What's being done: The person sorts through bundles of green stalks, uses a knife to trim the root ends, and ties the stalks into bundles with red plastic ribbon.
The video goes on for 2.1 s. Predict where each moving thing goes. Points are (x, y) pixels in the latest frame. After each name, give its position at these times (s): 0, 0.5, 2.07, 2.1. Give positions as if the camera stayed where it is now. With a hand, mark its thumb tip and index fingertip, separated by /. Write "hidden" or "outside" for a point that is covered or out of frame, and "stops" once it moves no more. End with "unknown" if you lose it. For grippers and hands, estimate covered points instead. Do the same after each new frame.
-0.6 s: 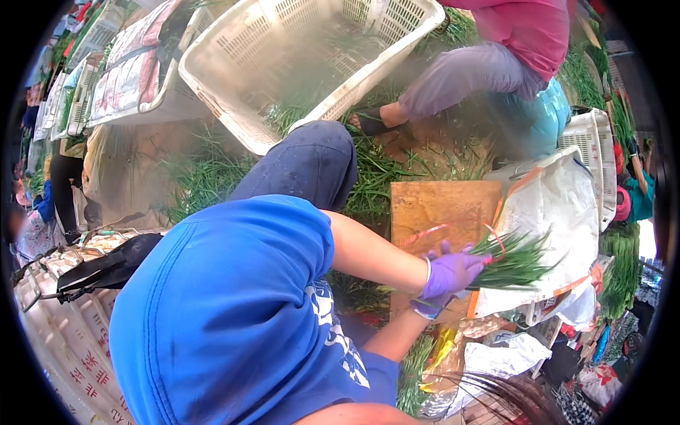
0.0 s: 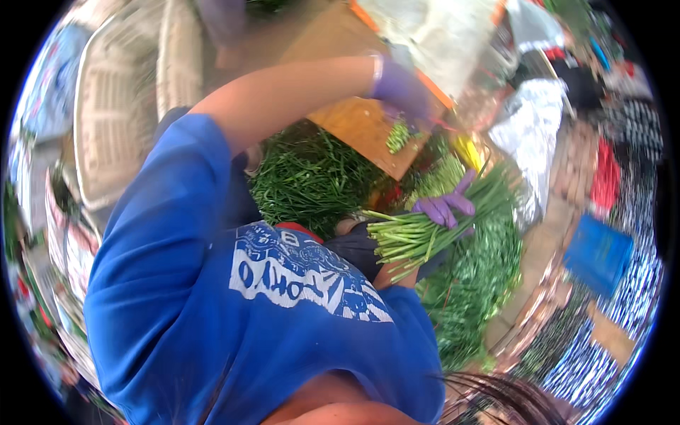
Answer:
bunch of green stalks: (446, 218) (381, 104) (373, 84) (373, 83)
left hand: (427, 117)/(423, 121) (328, 87)/(331, 83) (353, 107)/(342, 89) (355, 111)/(343, 89)
right hand: (476, 231)/(471, 170) (396, 96)/(385, 82) (350, 123)/(353, 142) (349, 124)/(352, 141)

